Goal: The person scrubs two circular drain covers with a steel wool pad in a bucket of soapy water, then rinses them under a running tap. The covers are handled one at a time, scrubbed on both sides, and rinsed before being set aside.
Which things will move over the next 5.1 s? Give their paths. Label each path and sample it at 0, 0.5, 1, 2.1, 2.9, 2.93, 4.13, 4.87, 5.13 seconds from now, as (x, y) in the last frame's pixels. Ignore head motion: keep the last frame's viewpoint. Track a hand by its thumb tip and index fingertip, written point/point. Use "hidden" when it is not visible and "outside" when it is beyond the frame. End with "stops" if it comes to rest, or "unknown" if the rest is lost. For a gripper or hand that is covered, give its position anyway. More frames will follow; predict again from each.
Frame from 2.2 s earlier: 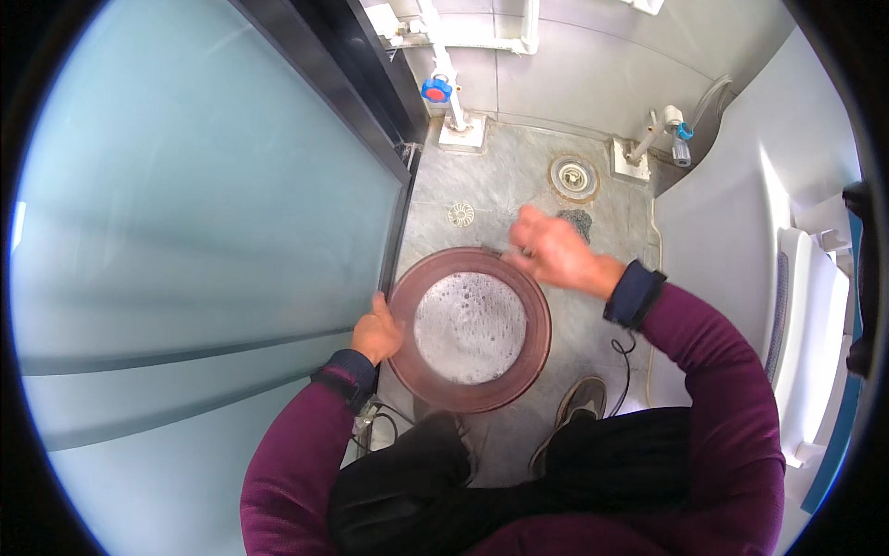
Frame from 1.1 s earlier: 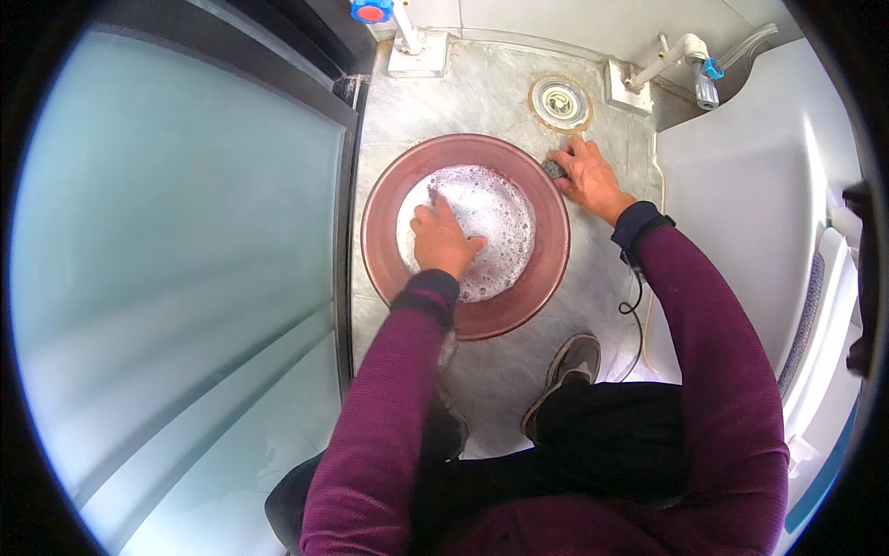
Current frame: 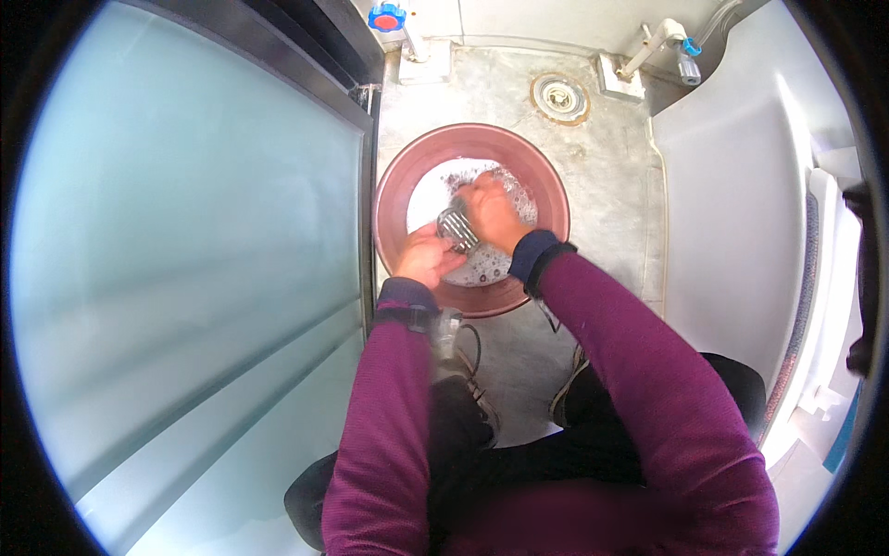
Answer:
steel wool pad: (465, 203) (467, 171) (441, 236) (489, 179) (478, 183) (477, 180) (458, 199) (446, 225) (453, 183)
round slotted metal drain cover: (457, 231) (442, 229) (443, 246) (447, 221) (441, 231) (444, 231) (458, 229) (433, 220) (436, 178)
left hand: (447, 233)/(445, 218) (424, 227)/(432, 216) (414, 212)/(436, 218) (430, 228)/(432, 215) (426, 218)/(431, 204) (426, 220)/(428, 206) (433, 219)/(437, 213) (428, 218)/(429, 211) (431, 182)/(432, 179)
right hand: (462, 204)/(457, 195) (469, 183)/(467, 166) (450, 241)/(439, 232) (491, 198)/(493, 186) (490, 189)/(484, 180) (489, 187)/(483, 177) (453, 208)/(454, 201) (447, 225)/(448, 210) (455, 178)/(459, 160)

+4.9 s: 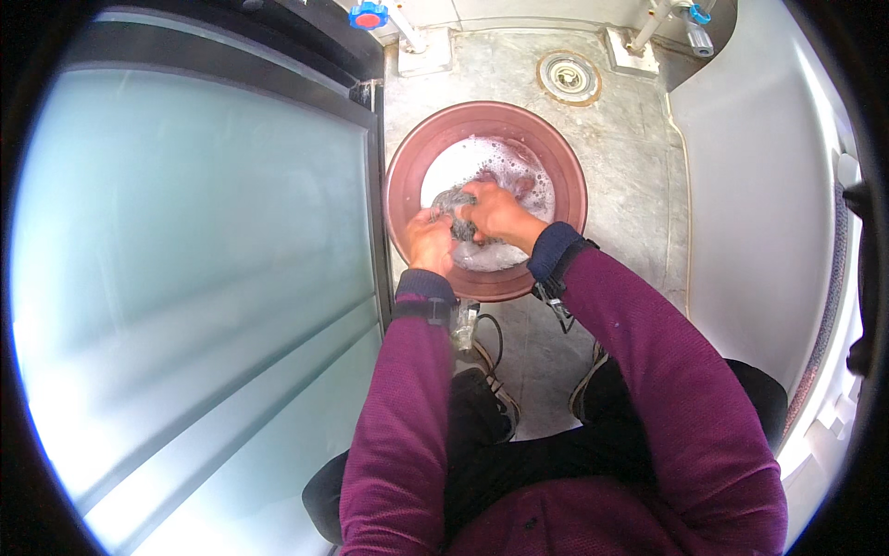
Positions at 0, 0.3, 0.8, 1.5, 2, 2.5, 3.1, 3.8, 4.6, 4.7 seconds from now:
steel wool pad: (461, 218) (463, 177) (449, 140) (482, 88) (475, 95) (485, 127) (476, 142) (460, 127) (500, 127) (511, 156)
round slotted metal drain cover: (449, 213) (446, 171) (414, 128) (387, 123) (411, 139) (427, 155) (414, 164) (440, 180) (431, 189) (431, 187)
left hand: (444, 210)/(444, 203) (442, 176)/(443, 172) (403, 127)/(410, 118) (363, 126)/(374, 98) (382, 149)/(388, 121) (401, 163)/(409, 142) (398, 162)/(399, 144) (419, 167)/(423, 150) (409, 190)/(414, 167) (408, 192)/(413, 164)
right hand: (462, 218)/(463, 201) (465, 172)/(468, 153) (455, 134)/(457, 106) (471, 82)/(470, 51) (462, 86)/(468, 66) (486, 124)/(488, 103) (463, 133)/(482, 131) (460, 135)/(471, 103) (503, 141)/(507, 116) (508, 161)/(507, 140)

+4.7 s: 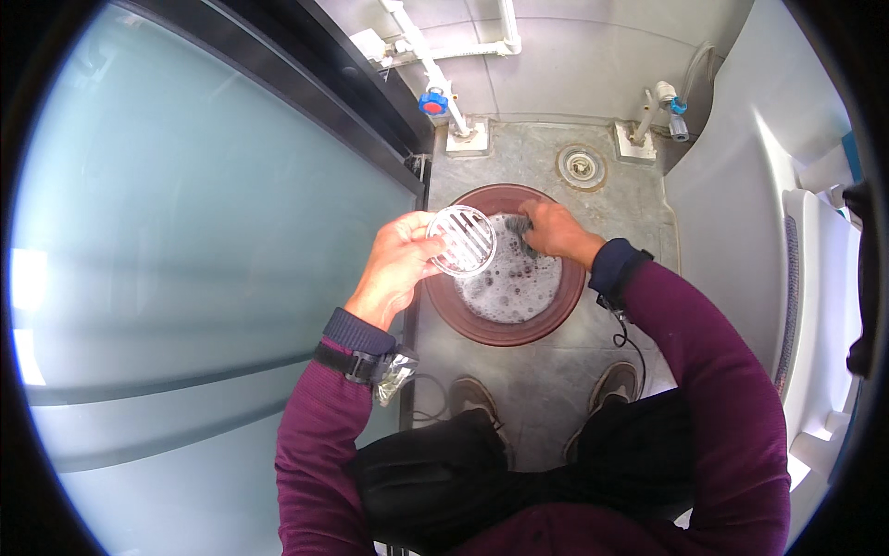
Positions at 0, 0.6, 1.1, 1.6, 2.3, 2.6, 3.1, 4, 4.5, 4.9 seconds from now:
steel wool pad: (526, 229) (509, 257) (497, 217) (511, 212) (502, 229) (496, 195) (487, 172) (500, 197) (511, 216) (497, 203)
round slotted metal drain cover: (461, 240) (458, 245) (470, 252) (464, 240) (444, 235) (452, 216) (443, 213) (464, 228) (453, 216) (455, 240)
left hand: (445, 241)/(450, 222) (449, 248)/(454, 225) (460, 250)/(469, 230) (448, 242)/(458, 217) (436, 237)/(441, 216) (437, 213)/(436, 188) (428, 214)/(435, 192) (446, 222)/(449, 211) (434, 205)/(439, 194) (440, 225)/(447, 217)
right hand: (524, 233)/(525, 217) (513, 277)/(504, 269) (496, 224)/(489, 205) (508, 220)/(507, 201) (501, 237)/(498, 218) (504, 212)/(494, 196) (490, 178)/(472, 154) (489, 207)/(481, 189) (502, 228)/(493, 215) (491, 214)/(479, 198)

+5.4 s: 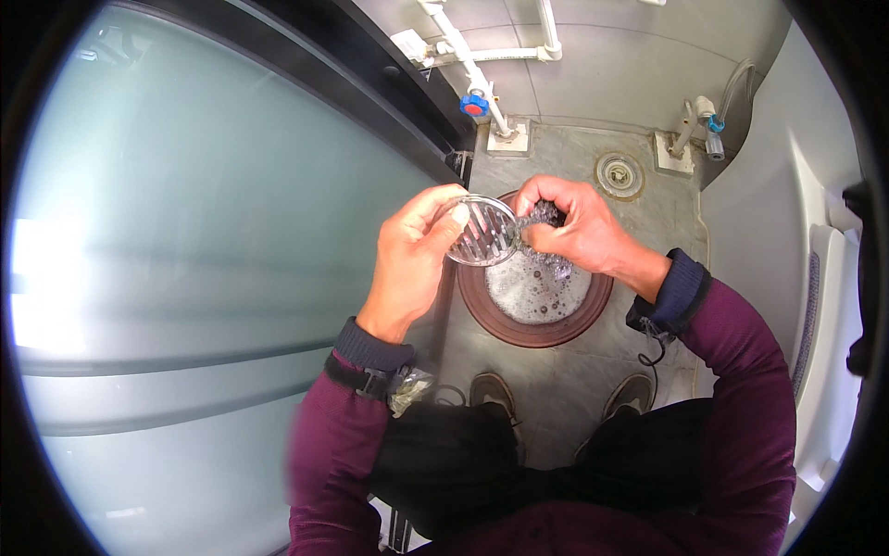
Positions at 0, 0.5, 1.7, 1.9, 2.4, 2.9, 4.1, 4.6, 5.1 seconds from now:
steel wool pad: (543, 227) (532, 205) (532, 211) (530, 217) (507, 203) (503, 199) (544, 266) (523, 272) (479, 254)
round slotted metal drain cover: (479, 231) (479, 237) (469, 221) (467, 225) (479, 234) (477, 226) (455, 220) stops
left hand: (465, 210)/(473, 198) (477, 217)/(478, 207) (453, 203)/(457, 185) (450, 207)/(456, 189) (461, 221)/(462, 208) (458, 216)/(461, 198) (440, 213)/(444, 205) (443, 218)/(450, 214) (438, 224)/(445, 218)
right hand: (528, 231)/(522, 219) (527, 213)/(516, 200) (516, 198)/(506, 187) (514, 218)/(507, 202) (501, 204)/(497, 191) (495, 198)/(496, 185) (545, 280)/(545, 270) (528, 284)/(515, 268) (483, 239)/(474, 219)

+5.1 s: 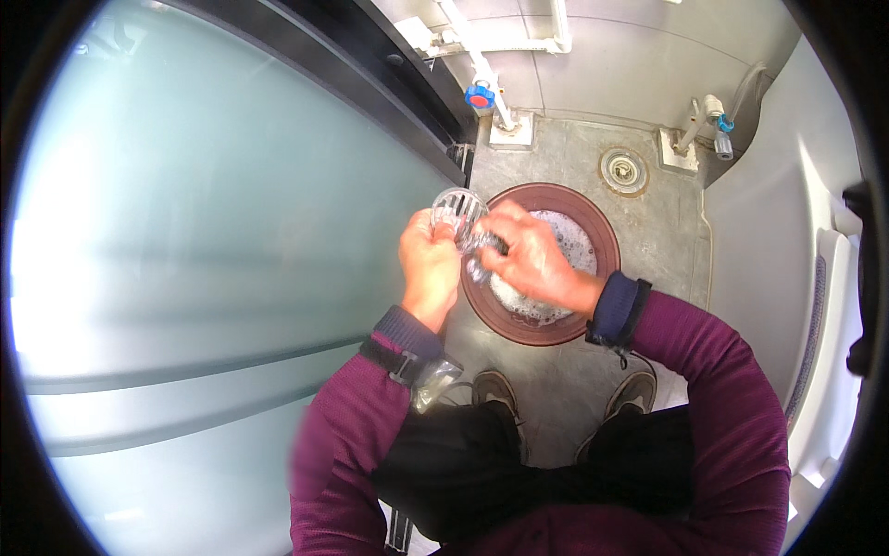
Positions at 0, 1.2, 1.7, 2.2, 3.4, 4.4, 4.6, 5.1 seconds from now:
steel wool pad: (486, 252) (531, 226) (525, 271) (490, 232) (484, 226) (507, 251) (485, 267) (508, 253)
round slotted metal drain cover: (458, 218) (449, 212) (456, 203) (454, 212) (447, 209) (459, 241) stops
left hand: (442, 219)/(449, 213) (434, 211)/(441, 201) (444, 207)/(452, 194) (438, 215)/(453, 210) (435, 207)/(446, 208) (435, 220)/(444, 228) (439, 223)/(448, 232) (438, 227)/(453, 232)
right hand: (491, 236)/(481, 215) (542, 229)/(536, 215) (532, 280)/(519, 264) (494, 226)/(485, 202) (499, 232)/(477, 211) (502, 261)/(476, 240) (499, 269)/(476, 254) (509, 262)/(491, 241)

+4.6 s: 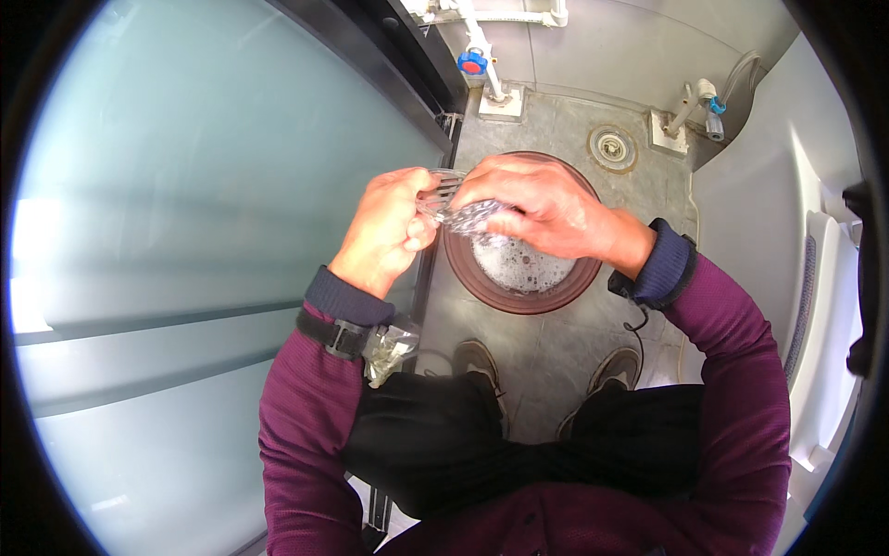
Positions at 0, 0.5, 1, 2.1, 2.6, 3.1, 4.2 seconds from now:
steel wool pad: (475, 217) (499, 203) (505, 123) (502, 122) (487, 142) (518, 179) (518, 157)
round slotted metal drain cover: (446, 196) (451, 199) (442, 132) (463, 113) (461, 126) (436, 147) (456, 187)
left hand: (427, 176)/(436, 185) (427, 178)/(442, 184) (405, 96)/(442, 124) (421, 52)/(485, 86) (435, 77)/(498, 107) (406, 99)/(442, 117) (466, 195)/(474, 173)
right hand: (489, 221)/(466, 202) (499, 214)/(482, 190) (479, 132)/(483, 103) (489, 113)/(508, 85) (470, 129)/(488, 111) (516, 178)/(527, 163) (531, 172)/(524, 139)

